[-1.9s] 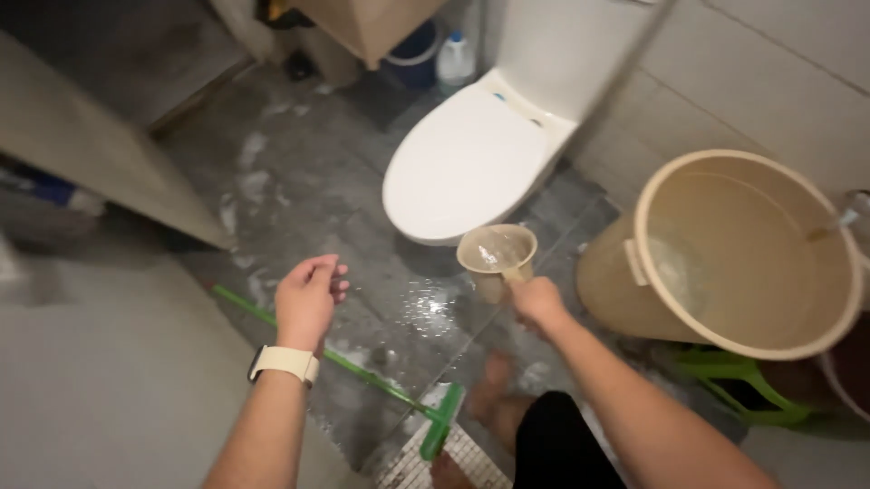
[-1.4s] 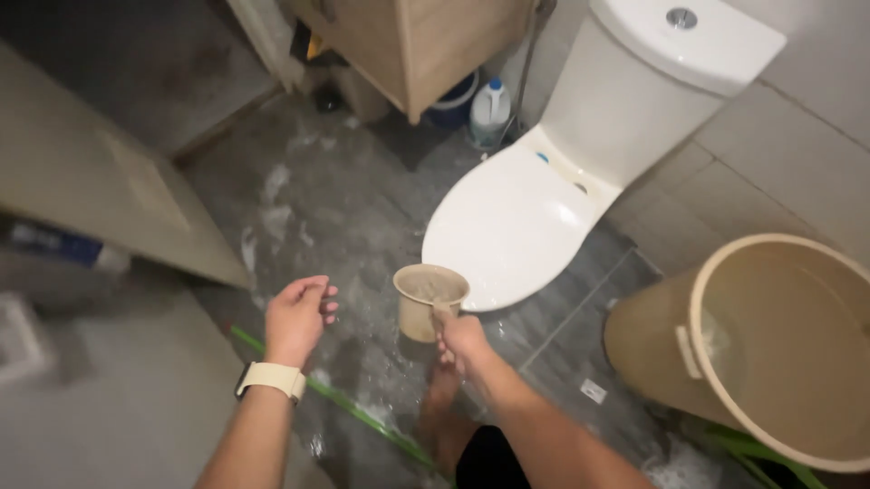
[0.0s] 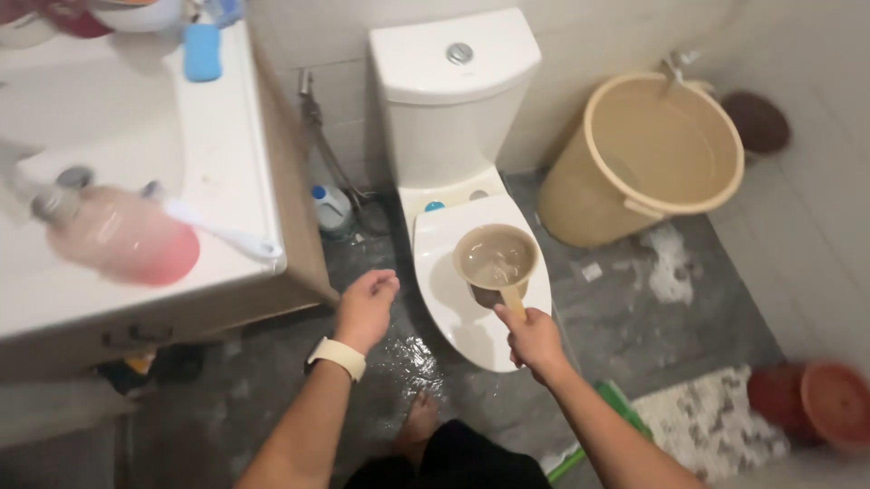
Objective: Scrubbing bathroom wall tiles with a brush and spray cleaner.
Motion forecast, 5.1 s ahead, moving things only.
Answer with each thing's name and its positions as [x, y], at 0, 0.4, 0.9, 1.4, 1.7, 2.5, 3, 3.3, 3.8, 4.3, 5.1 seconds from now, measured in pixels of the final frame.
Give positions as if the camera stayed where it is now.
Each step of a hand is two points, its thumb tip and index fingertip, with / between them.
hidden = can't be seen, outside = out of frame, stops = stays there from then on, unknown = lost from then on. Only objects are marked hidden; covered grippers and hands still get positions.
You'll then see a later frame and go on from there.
beige plastic water dipper: [495, 264] [467, 277] [509, 360] [480, 297] [512, 321] [527, 368] outside [546, 414] [602, 388] [676, 395] [767, 293]
left hand: [394, 281]/[394, 275] [416, 276]/[413, 269] [433, 282]/[432, 277] [450, 295]/[446, 292] [466, 296]/[460, 293] [478, 295]/[473, 293] [472, 291]/[469, 292] [480, 288]/[475, 289] [506, 290]/[500, 286] [586, 297]/[580, 297] [650, 227]/[644, 227]
right hand: [499, 307]/[508, 329] [467, 323]/[466, 344] [497, 398]/[487, 421] [479, 307]/[466, 320] [514, 352]/[504, 359] [512, 373]/[495, 389] outside/[516, 479] [513, 401]/[512, 413] [586, 415]/[580, 422] [657, 441]/[647, 444] [757, 337]/[740, 343]

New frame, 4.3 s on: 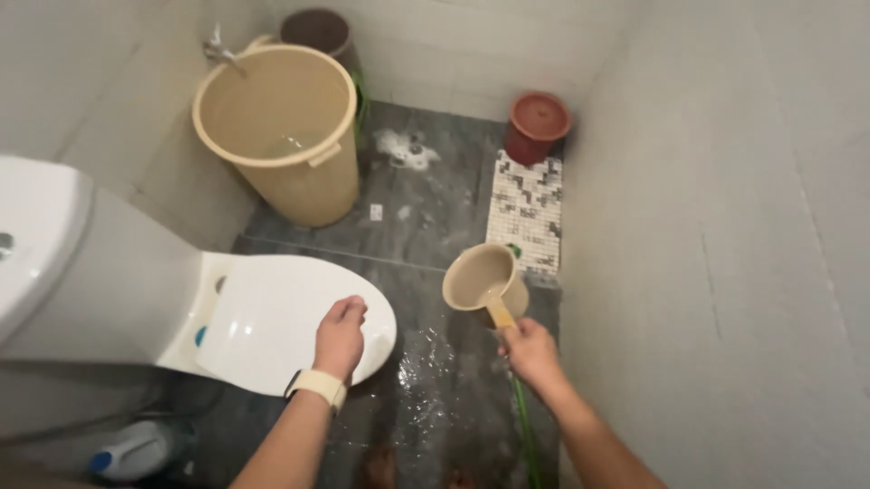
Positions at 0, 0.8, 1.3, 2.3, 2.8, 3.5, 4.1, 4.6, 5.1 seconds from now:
beige plastic water dipper: [485, 283] [468, 154] [431, 80] [391, 119] [383, 131] [397, 59] [518, 30] outside outside
left hand: [360, 296]/[363, 295] [365, 185]/[366, 186] [345, 126]/[344, 129] [332, 116]/[333, 124] [352, 115]/[352, 122] [343, 100]/[342, 105] outside outside outside
right hand: [505, 326]/[504, 334] [491, 188]/[489, 201] [460, 101]/[459, 115] [396, 124]/[402, 127] [391, 137]/[396, 145] [428, 73]/[431, 83] [531, 10]/[535, 13] outside outside

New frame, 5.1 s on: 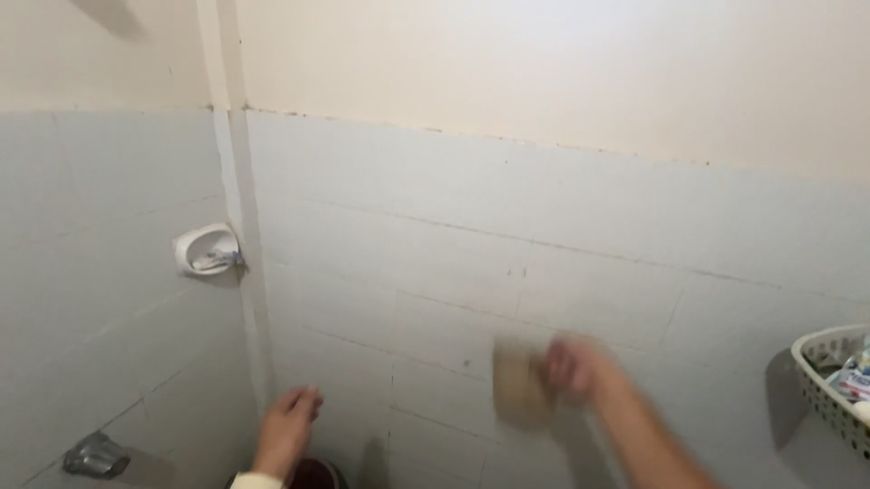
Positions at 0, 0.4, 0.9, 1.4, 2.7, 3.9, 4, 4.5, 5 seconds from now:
beige plastic water dipper: [523, 384] [507, 373] [458, 413] outside outside outside [547, 409] outside outside
left hand: [310, 388]/[316, 396] [261, 379]/[270, 385] outside outside outside [313, 421]/[327, 431] [347, 419]/[360, 429] [371, 469]/[382, 481] outside
right hand: [542, 364]/[549, 366] [528, 350]/[535, 352] [484, 455]/[486, 464] outside outside [546, 449]/[550, 461] [603, 399]/[602, 398] outside outside

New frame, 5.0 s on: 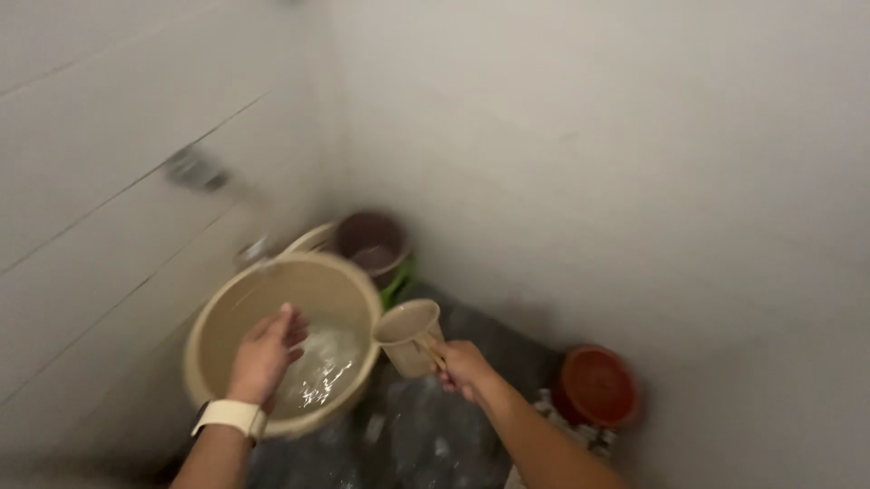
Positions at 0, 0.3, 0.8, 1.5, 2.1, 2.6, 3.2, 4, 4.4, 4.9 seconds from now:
beige plastic water dipper: [411, 336] [341, 387] hidden hidden hidden hidden hidden hidden hidden hidden
spray bottle with pink cleaner: hidden hidden hidden hidden hidden outside [309, 283] [461, 64] [459, 49] outside
white scrub brush: hidden hidden hidden hidden hidden outside [551, 184] [707, 11] [683, 11] outside
left hand: [280, 309]/[296, 316] [182, 436]/[206, 426] outside unknown
right hand: [432, 340]/[432, 359] [367, 351]/[367, 364] [185, 478]/[190, 482] unknown

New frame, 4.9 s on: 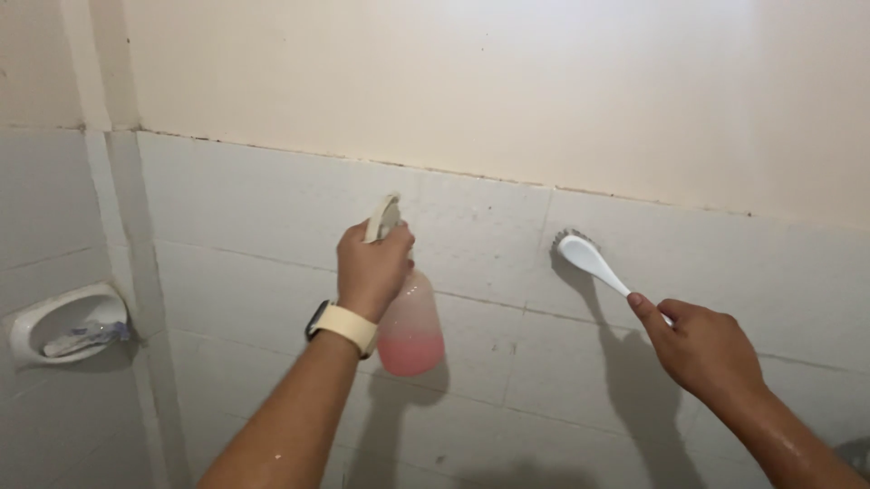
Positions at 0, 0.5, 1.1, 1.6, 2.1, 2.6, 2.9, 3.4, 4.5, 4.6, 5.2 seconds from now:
spray bottle with pink cleaner: [409, 315] [399, 317] [384, 325] [417, 332] [451, 336] [406, 315] [325, 316] [342, 323] [461, 347] [467, 349] [444, 339]
white scrub brush: [602, 269] [557, 194] [580, 195] [521, 188] [618, 199] [498, 186] [532, 191] [484, 186] [648, 217] [661, 221] [609, 207]
left hand: [407, 230]/[412, 242] [406, 236]/[409, 250] [399, 235]/[403, 242] [434, 242]/[440, 245] [479, 247]/[481, 258] [410, 224]/[413, 238] [331, 227]/[339, 229] [353, 228]/[358, 233] [488, 259]/[492, 262] [502, 260]/[505, 270] [465, 250]/[469, 261]
right hand: [636, 303]/[657, 342] [585, 203]/[620, 253] [601, 184]/[652, 215] [552, 177]/[603, 214] [663, 202]/[732, 244] [527, 188]/[574, 227] [551, 186]/[602, 220] [510, 179]/[555, 211] [680, 226]/[750, 267] [695, 229]/[768, 276] [642, 210]/[704, 253]

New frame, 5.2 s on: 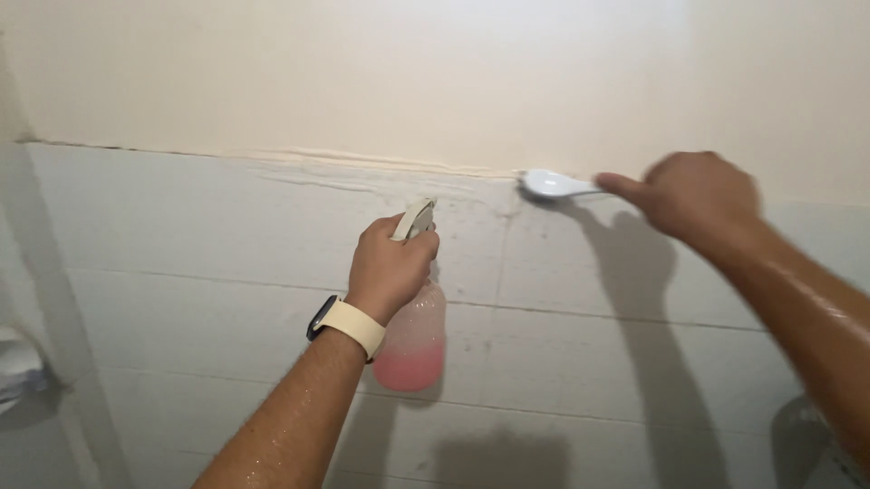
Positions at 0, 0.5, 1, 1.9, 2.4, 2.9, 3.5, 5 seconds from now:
spray bottle with pink cleaner: [412, 331] [291, 327] [250, 314] [228, 329] [216, 329] [210, 329] [204, 372] [256, 360]
white scrub brush: [571, 185] [483, 185] [429, 173] [447, 180] [313, 174] [407, 176] [278, 154] [537, 202]
left hand: [429, 235]/[434, 247] [304, 225]/[310, 228] [249, 222]/[257, 226] [230, 228]/[237, 228] [210, 226]/[221, 236] [200, 228]/[207, 247] [188, 255]/[195, 270] [274, 252]/[280, 265]
right hand: [603, 187]/[662, 226] [499, 177]/[560, 212] [457, 179]/[502, 203] [474, 175]/[518, 203] [339, 175]/[373, 201] [432, 195]/[462, 210] [300, 154]/[347, 173] [561, 226]/[588, 239]

